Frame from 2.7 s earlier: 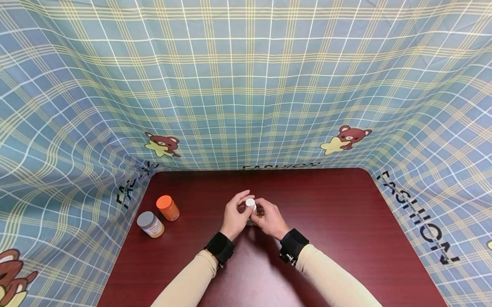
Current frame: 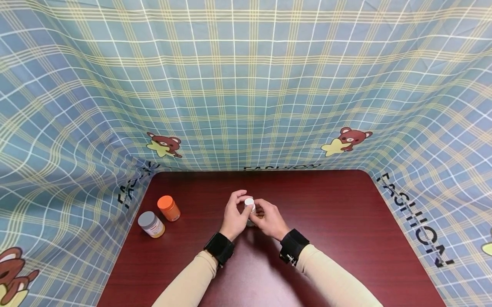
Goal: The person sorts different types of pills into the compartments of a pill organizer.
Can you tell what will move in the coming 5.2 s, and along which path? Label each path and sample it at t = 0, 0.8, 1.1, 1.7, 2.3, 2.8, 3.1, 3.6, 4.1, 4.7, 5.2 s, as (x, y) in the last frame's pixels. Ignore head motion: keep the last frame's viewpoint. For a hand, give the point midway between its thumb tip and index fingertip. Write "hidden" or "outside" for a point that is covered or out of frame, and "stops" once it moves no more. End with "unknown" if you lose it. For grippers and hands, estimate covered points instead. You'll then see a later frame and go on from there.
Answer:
small white pill bottle: (252, 209) (253, 210) (251, 210) (251, 209) (248, 210) (228, 203) (215, 202) (203, 202) (198, 204) stops
white bottle cap: (249, 201) (249, 202) (248, 203) (250, 202) (247, 205) (225, 198) (212, 197) (202, 198) (196, 200) stops
left hand: (250, 199) (249, 201) (250, 201) (250, 203) (251, 210) (229, 202) (215, 201) (203, 202) (198, 204) (196, 199) (243, 210)
right hand: (249, 211) (250, 212) (249, 213) (250, 212) (249, 213) (254, 212) (256, 214) (261, 216) (273, 219) stops

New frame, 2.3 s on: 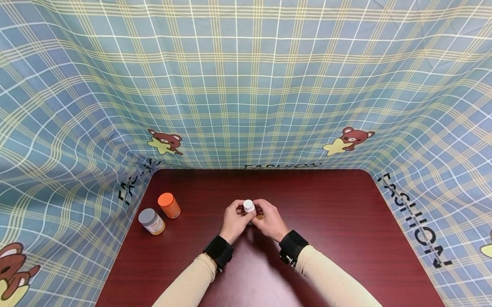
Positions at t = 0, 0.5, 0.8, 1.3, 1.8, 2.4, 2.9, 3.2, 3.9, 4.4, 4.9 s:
small white pill bottle: (249, 209) (229, 201) (215, 200) (204, 200) (198, 202) stops
white bottle cap: (248, 204) (226, 196) (213, 195) (202, 196) (197, 198) stops
left hand: (252, 209) (230, 201) (216, 199) (204, 199) (198, 202) (197, 197) (243, 208) (257, 221) (259, 228) (259, 231) (259, 232)
right hand: (250, 212) (255, 211) (257, 212) (262, 214) (274, 218) (277, 219) (274, 216) (272, 213) (270, 211) (266, 208) (266, 207)

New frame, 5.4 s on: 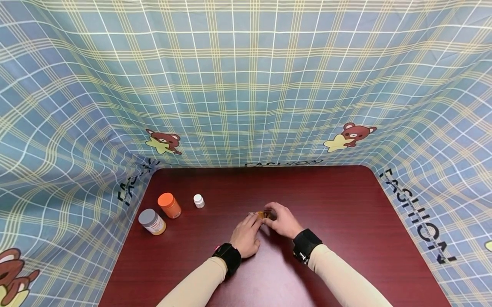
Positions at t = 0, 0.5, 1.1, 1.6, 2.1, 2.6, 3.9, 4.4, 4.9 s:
left hand: (260, 231) (259, 228) (257, 224) (257, 224) (256, 224) (252, 223) stops

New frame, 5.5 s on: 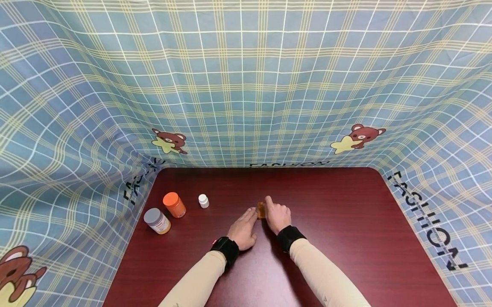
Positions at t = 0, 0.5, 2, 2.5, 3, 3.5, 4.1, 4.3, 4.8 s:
left hand: (255, 225) (256, 226) (255, 225) (256, 225) (257, 224) (246, 213) (168, 193) (147, 194) (138, 214)
right hand: (267, 204) (267, 204) (266, 207) (269, 209) (270, 215) stops

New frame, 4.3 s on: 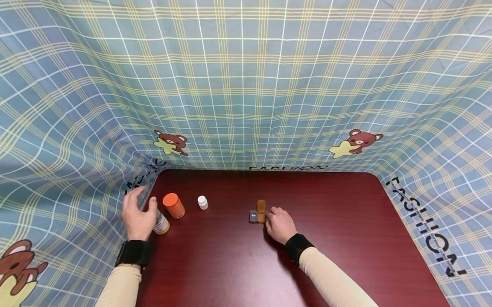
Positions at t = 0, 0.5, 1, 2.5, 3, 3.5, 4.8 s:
pill jar with gray lid: (161, 223) (161, 223) (156, 221) (138, 198) (161, 184) (198, 181) (249, 200)
left hand: (148, 194) (139, 214) (151, 220) (138, 198) (161, 183) (199, 181) (251, 200)
right hand: (267, 219) (268, 218) (268, 218) (268, 218) (268, 218) (265, 215) (252, 202)

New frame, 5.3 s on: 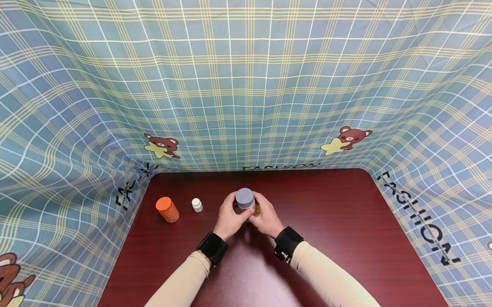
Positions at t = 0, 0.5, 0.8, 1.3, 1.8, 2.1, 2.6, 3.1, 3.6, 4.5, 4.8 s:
left hand: (248, 201) (246, 197) (246, 199) (246, 202) (243, 199) (243, 197) (246, 197) (244, 197) stops

